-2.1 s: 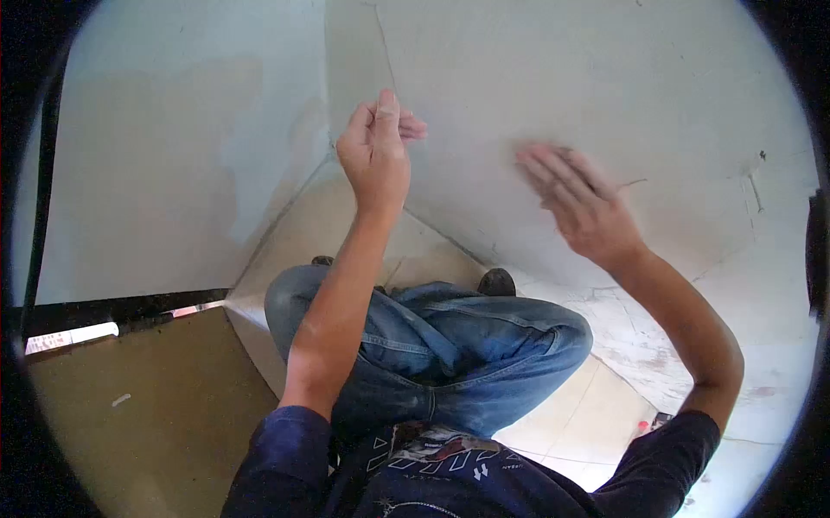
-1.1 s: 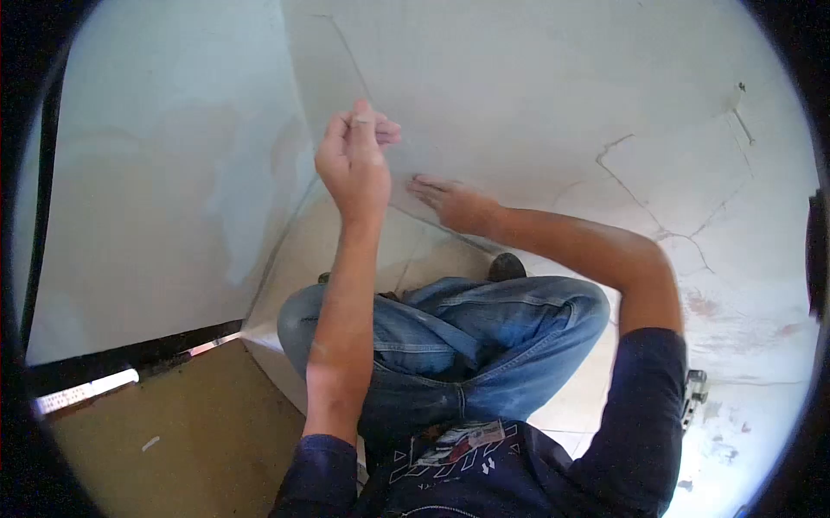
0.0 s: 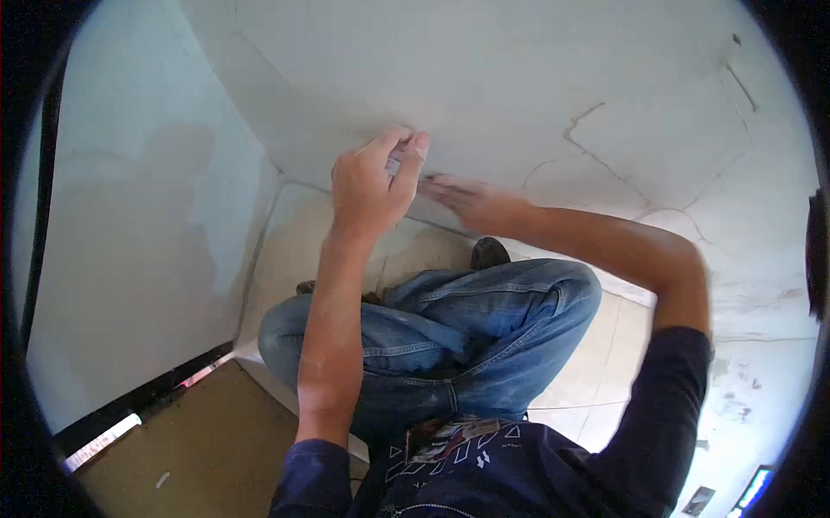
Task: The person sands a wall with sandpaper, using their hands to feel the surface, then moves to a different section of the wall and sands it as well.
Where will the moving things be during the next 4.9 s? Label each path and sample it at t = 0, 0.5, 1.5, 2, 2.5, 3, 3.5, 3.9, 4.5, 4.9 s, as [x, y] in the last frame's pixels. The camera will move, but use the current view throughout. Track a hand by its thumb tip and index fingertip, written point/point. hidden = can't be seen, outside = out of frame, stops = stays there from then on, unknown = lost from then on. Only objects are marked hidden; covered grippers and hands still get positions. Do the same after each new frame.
folded sandpaper: [441, 188] [537, 202] [402, 158] [538, 191] [594, 217] [491, 177] [559, 168] [636, 189] [643, 128] [556, 25]
left hand: [426, 138]/[416, 145] [420, 140]/[410, 144] [349, 115]/[354, 130] [383, 118]/[381, 134] [410, 137]/[399, 151] [406, 138]/[395, 151] [415, 144]/[406, 154] [465, 173]/[452, 174] [462, 166]/[452, 178] [466, 174]/[449, 185]
right hand: [459, 211]/[440, 191] [546, 222]/[515, 194] [422, 187]/[389, 150] [547, 215]/[517, 182] [597, 232]/[575, 207] [506, 205]/[475, 173] [564, 194]/[542, 159] [623, 214]/[615, 173] [627, 161]/[612, 113] [547, 78]/[511, 7]

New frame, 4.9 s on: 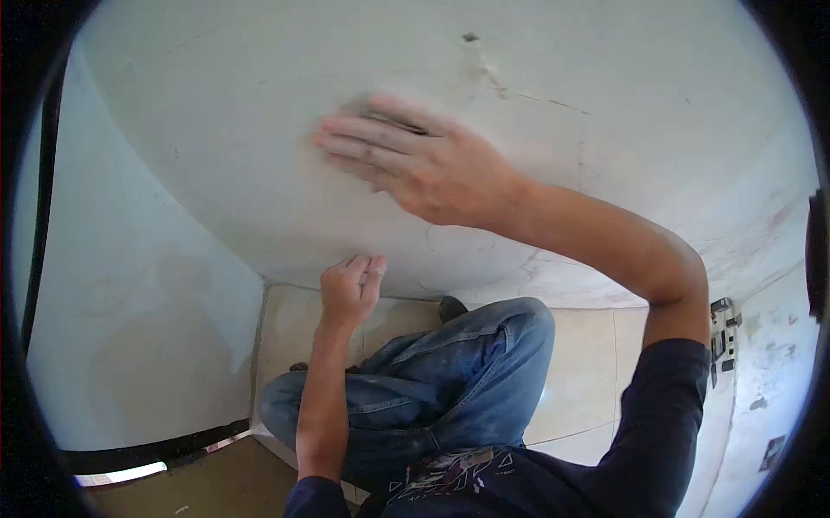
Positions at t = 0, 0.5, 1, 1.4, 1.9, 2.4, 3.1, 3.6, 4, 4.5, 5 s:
folded sandpaper: [376, 137] [431, 126] [535, 138] [393, 138] [582, 128] [641, 121] [600, 74] [563, 62] [543, 53] [286, 112] [347, 88]
right hand: [384, 184]/[335, 145] [435, 168]/[392, 127] [531, 174]/[502, 127] [416, 187]/[367, 138] [572, 153]/[562, 99] [638, 140]/[620, 101] [605, 88]/[558, 52] [574, 96]/[520, 66] [555, 90]/[493, 80] [336, 117]/[286, 139] [382, 112]/[310, 119]

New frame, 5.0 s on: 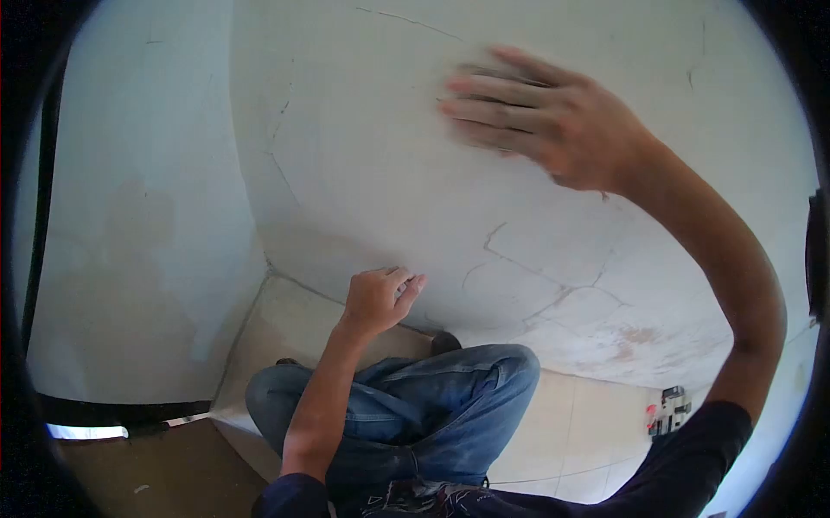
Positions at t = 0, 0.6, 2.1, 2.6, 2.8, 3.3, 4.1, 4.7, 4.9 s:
folded sandpaper: [494, 109] [446, 116] [305, 153] [329, 176] [286, 196] [279, 109] [311, 193] [371, 242] [360, 294]
left hand: [423, 280]/[408, 285] [426, 275]/[417, 281] [426, 284]/[413, 285] [374, 259]/[370, 269] [270, 251]/[293, 266] [245, 256]/[274, 270] [218, 268]/[246, 279] [252, 256]/[277, 268] [249, 253]/[274, 275]
right hand: [509, 139]/[455, 118] [456, 148]/[413, 131] [326, 173]/[301, 166] [344, 201]/[312, 180] [298, 224]/[274, 197] [281, 148]/[257, 118] [321, 223]/[291, 192] [386, 269]/[358, 236] [383, 310]/[359, 296]

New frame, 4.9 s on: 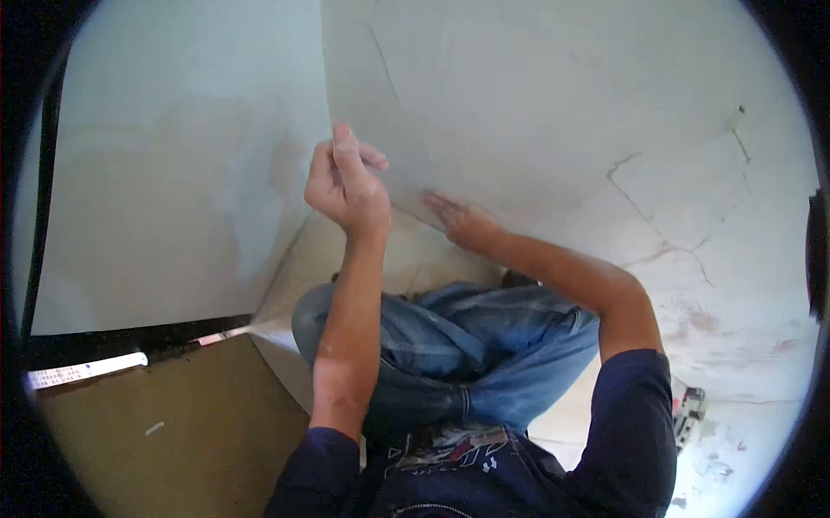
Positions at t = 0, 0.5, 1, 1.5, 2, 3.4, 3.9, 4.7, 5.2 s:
folded sandpaper: [441, 207] [389, 172] [352, 166] [524, 244] [455, 218] [499, 208] [444, 176] [477, 173] [473, 155]
left hand: [335, 124]/[363, 156] [296, 129]/[327, 147] [285, 124]/[318, 142] [315, 117]/[342, 135] [464, 147]/[454, 164] [468, 152]/[458, 166] [454, 145]/[442, 161] [434, 144]/[429, 167] [469, 158]/[459, 178]
right hand: [465, 228]/[439, 209] [410, 192]/[394, 171] [371, 185]/[364, 172] [533, 268]/[515, 247] [476, 240]/[464, 225] [509, 234]/[490, 205] [456, 207]/[441, 171] [486, 204]/[467, 170] [478, 190]/[463, 149]

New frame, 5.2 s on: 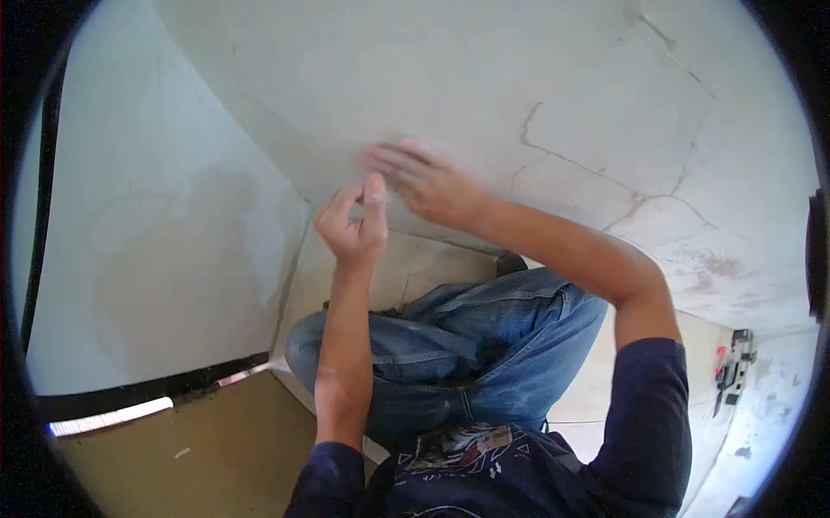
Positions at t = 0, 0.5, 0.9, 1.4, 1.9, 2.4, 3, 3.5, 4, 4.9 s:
folded sandpaper: [396, 164] [533, 181] [444, 160] [667, 307] [638, 292] [508, 267] [482, 251] [458, 257] [477, 250] [477, 261]
left hand: [374, 175]/[376, 195] [369, 167]/[374, 184] [337, 172]/[349, 187] [396, 175]/[396, 191] [518, 111]/[489, 42] [424, 200]/[422, 176] [454, 250]/[445, 205] [438, 221]/[463, 235] [440, 213]/[494, 231] [471, 232]/[486, 238]
right hand: [411, 197]/[383, 163] [538, 205]/[508, 172] [463, 193]/[426, 158] [659, 322]/[659, 300] [635, 299]/[642, 278] [507, 274]/[503, 253] [487, 267]/[487, 271] [491, 273]/[488, 251] [489, 272]/[492, 253] [464, 296]/[472, 247]

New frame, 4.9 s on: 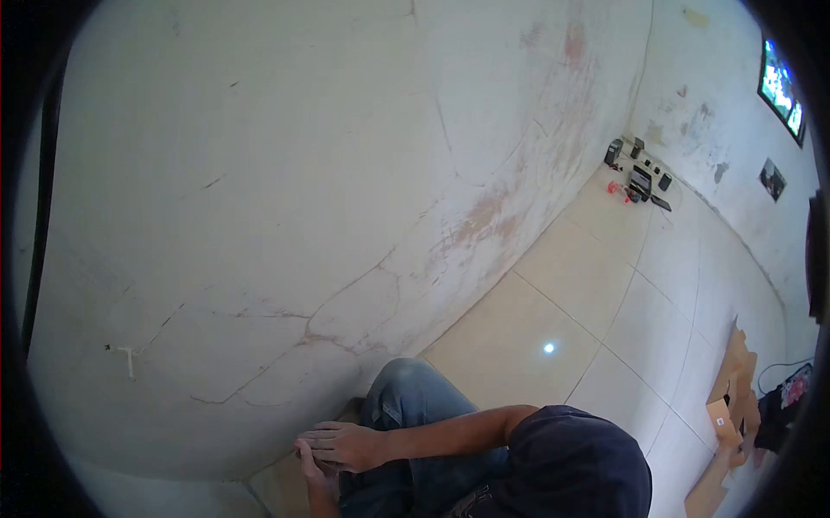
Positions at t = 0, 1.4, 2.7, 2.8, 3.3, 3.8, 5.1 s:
folded sandpaper: [319, 449] [323, 452] [320, 460] [327, 425] [455, 266] [390, 231] [385, 418]
left hand: [294, 441]/[313, 428] [300, 440]/[316, 426] [280, 453]/[310, 428] [281, 450]/[314, 426] [312, 442]/[331, 431] [351, 441]/[347, 431] [388, 423]/[383, 406]
right hand: [338, 472]/[301, 450] [340, 470]/[303, 433] [329, 467]/[295, 448] [329, 436]/[303, 411] [427, 261]/[450, 225] [375, 246]/[385, 201] [552, 446]/[431, 422]

